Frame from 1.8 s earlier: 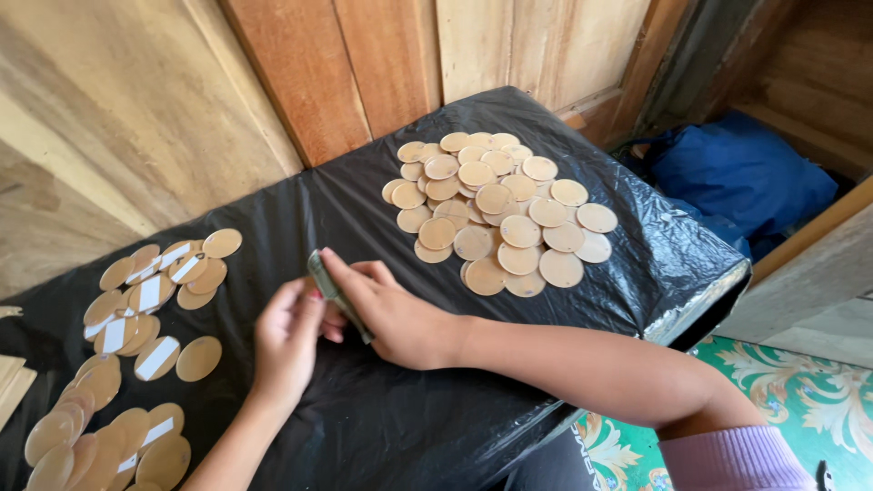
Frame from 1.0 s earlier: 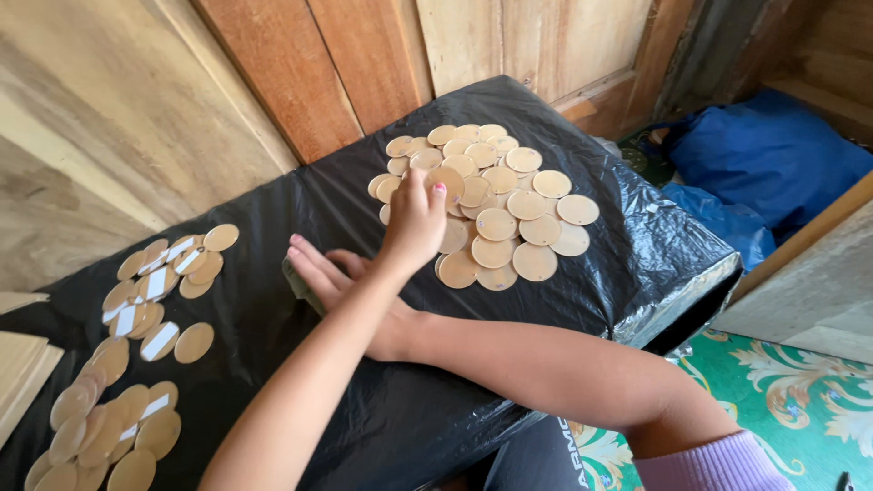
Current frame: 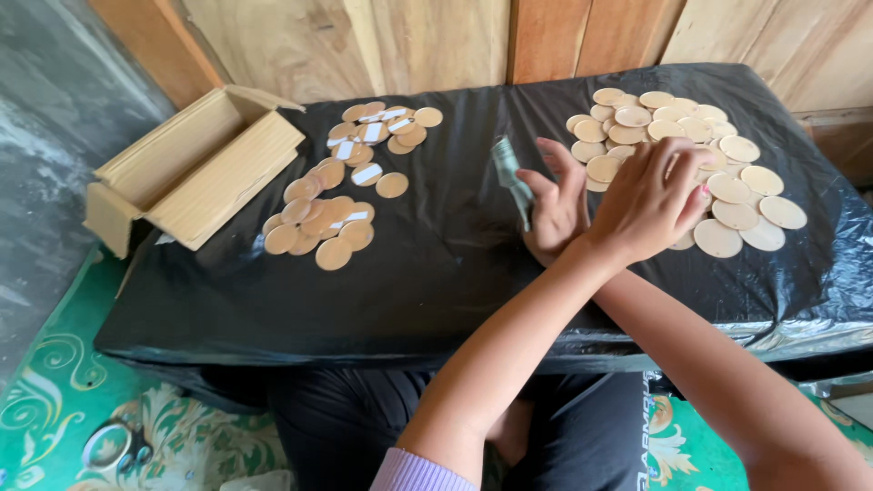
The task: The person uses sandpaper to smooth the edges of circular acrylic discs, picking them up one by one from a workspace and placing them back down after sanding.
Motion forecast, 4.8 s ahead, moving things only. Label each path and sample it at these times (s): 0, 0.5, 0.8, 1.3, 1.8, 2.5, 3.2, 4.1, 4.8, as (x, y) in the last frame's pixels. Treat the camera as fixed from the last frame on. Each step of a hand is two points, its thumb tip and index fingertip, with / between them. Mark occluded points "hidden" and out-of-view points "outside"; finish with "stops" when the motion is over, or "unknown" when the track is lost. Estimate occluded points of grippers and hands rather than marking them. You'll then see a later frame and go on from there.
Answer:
folded gray-green sandpaper: (513, 180) (523, 168) (515, 163) (501, 174) (521, 162) (507, 155) (499, 168) (493, 178) (500, 172)
tan acrylic disc: (391, 184) (391, 184) (391, 184) (391, 184) (400, 176) (479, 166) (479, 160) (471, 159) (496, 185)
left hand: (702, 187)/(711, 158) (664, 200)/(677, 170) (643, 220)/(652, 197) (408, 173)/(413, 156) (406, 186)/(397, 164) (466, 156)/(470, 152) (468, 159)/(478, 152) (462, 152)/(469, 165) (484, 173)/(494, 176)
right hand: (520, 187)/(521, 174) (528, 175)/(531, 170) (517, 179)/(523, 172) (506, 195)/(507, 171) (537, 173)/(541, 146) (517, 163)/(508, 134) (502, 187)/(497, 139) (497, 202)/(491, 147) (518, 200)/(497, 142)

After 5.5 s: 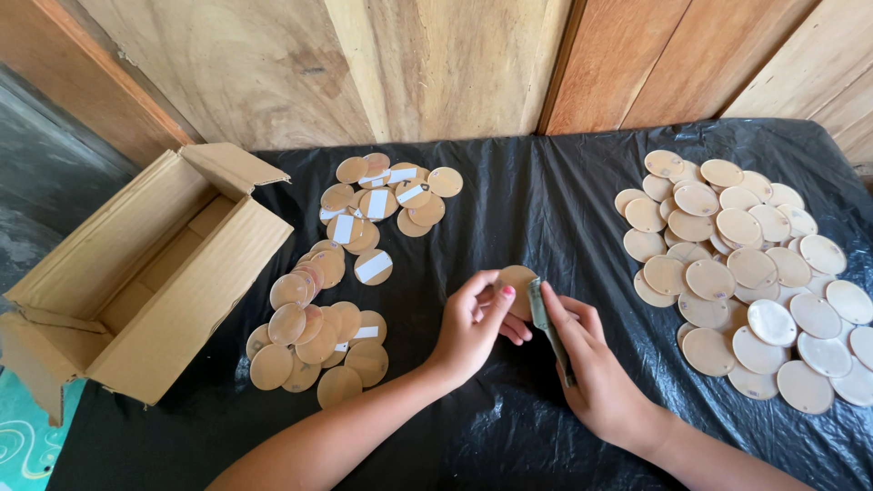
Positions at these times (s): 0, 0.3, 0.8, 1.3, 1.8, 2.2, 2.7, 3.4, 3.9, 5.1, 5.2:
tan acrylic disc: (517, 292) (541, 320) (545, 327) (542, 319) (549, 329) (528, 301) (531, 308) (540, 323) (544, 325) (513, 289) (523, 301)
left hand: (512, 291)/(519, 289) (536, 318)/(543, 316) (541, 325)/(548, 321) (537, 318)/(547, 312) (543, 325)/(551, 324) (521, 301)/(529, 294) (526, 308)/(537, 301) (533, 319)/(542, 315) (536, 324)/(546, 320) (506, 288)/(511, 287) (515, 301)/(527, 294)
right hand: (554, 362)/(546, 286) (576, 356)/(557, 280) (579, 358)/(560, 279) (580, 360)/(558, 280) (585, 353)/(552, 282) (569, 363)/(554, 284) (570, 361)/(558, 283) (571, 363)/(559, 282) (573, 360)/(559, 281) (556, 385)/(541, 294) (564, 382)/(552, 290)

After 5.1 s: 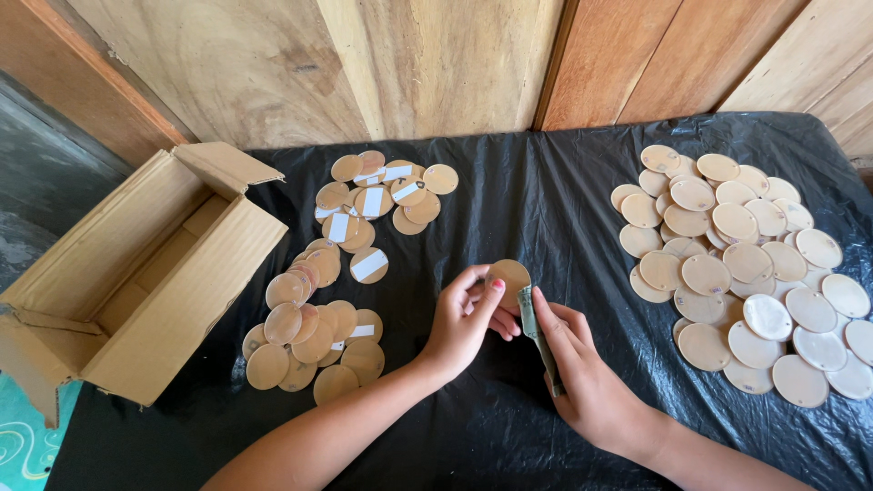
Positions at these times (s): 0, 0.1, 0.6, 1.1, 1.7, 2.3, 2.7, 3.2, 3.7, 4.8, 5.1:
folded gray-green sandpaper: (539, 336) (546, 332) (546, 329) (547, 329) (552, 323) (554, 320) (548, 329) (546, 335) (541, 337) (547, 333) (549, 325)
tan acrylic disc: (509, 285) (519, 297) (516, 295) (517, 296) (536, 320) (540, 326) (521, 300) (514, 293) (511, 291) (519, 299) (525, 305)
left hand: (502, 284)/(507, 283) (511, 297)/(523, 290) (511, 295)/(516, 292) (512, 296)/(522, 291) (531, 321)/(540, 317) (535, 323)/(541, 321) (513, 299)/(525, 295) (508, 294)/(517, 288) (507, 291)/(512, 289) (513, 299)/(525, 294) (517, 303)/(528, 300)
right hand: (552, 381)/(536, 290) (560, 377)/(547, 285) (556, 371)/(544, 283) (560, 368)/(545, 286) (568, 362)/(556, 282) (570, 365)/(556, 278) (555, 365)/(546, 285) (552, 369)/(542, 290) (564, 384)/(538, 290) (565, 380)/(546, 286) (560, 367)/(549, 283)

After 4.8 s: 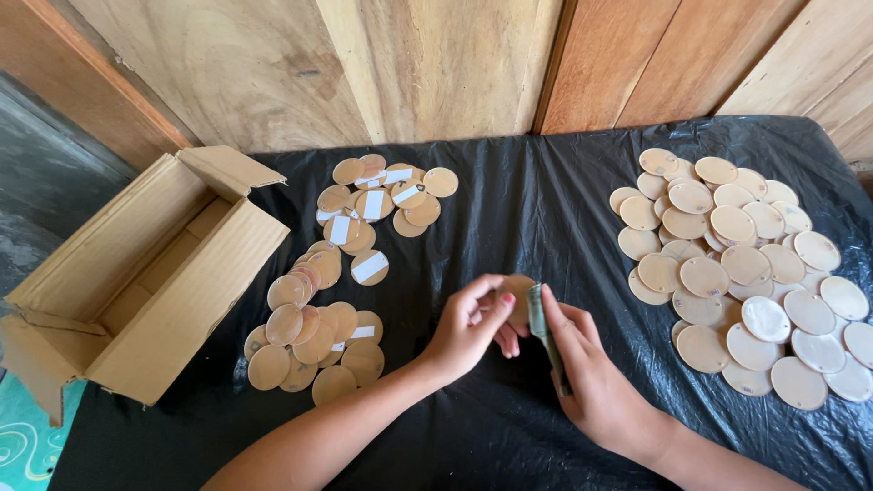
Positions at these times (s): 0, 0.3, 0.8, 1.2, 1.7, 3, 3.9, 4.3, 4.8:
folded gray-green sandpaper: (546, 334) (548, 326) (551, 325) (552, 325) (553, 331) (548, 330) (554, 319) (556, 334) (598, 386)
tan acrylic disc: (518, 300) (524, 306) (532, 318) (533, 321) (527, 312) (518, 302) (540, 326) (501, 276) (580, 334)
left hand: (512, 300)/(524, 295) (516, 304)/(527, 301) (524, 316)/(534, 314) (527, 320)/(536, 318) (520, 312)/(531, 306) (511, 299)/(521, 296) (536, 323)/(546, 320) (498, 279)/(501, 282) (534, 324)/(556, 332)
right hand: (564, 381)/(545, 287) (559, 367)/(548, 284) (563, 366)/(555, 281) (569, 363)/(548, 280) (564, 371)/(548, 283) (559, 370)/(547, 286) (582, 364)/(554, 280) (568, 346)/(549, 302) (625, 385)/(600, 348)

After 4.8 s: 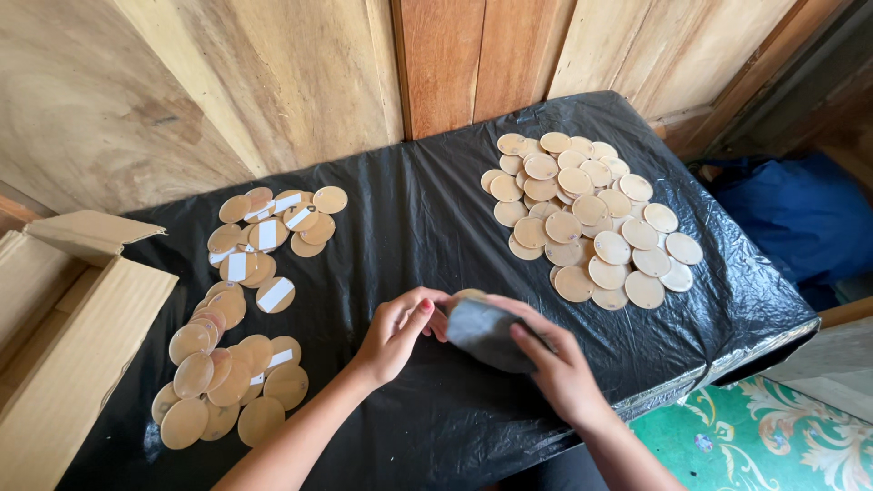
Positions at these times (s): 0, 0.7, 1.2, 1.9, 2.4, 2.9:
folded gray-green sandpaper: (491, 336) (567, 292) (488, 292) (446, 280) (438, 272) (441, 282)
tan acrylic disc: (471, 299) (520, 276) (552, 261) stops
tan acrylic disc with white label: (276, 295) (276, 295) (276, 295) (335, 273) (405, 257) (405, 262)
left hand: (430, 301)/(454, 304) (415, 289)/(433, 290) (335, 271)/(347, 262) (339, 278)/(320, 248) (402, 261)/(389, 243) (399, 265)/(389, 249)
right hand: (509, 328)/(486, 304) (584, 289)/(575, 254) (507, 287)/(483, 250) (453, 276)/(432, 245) (452, 283)/(417, 239) (454, 296)/(421, 253)

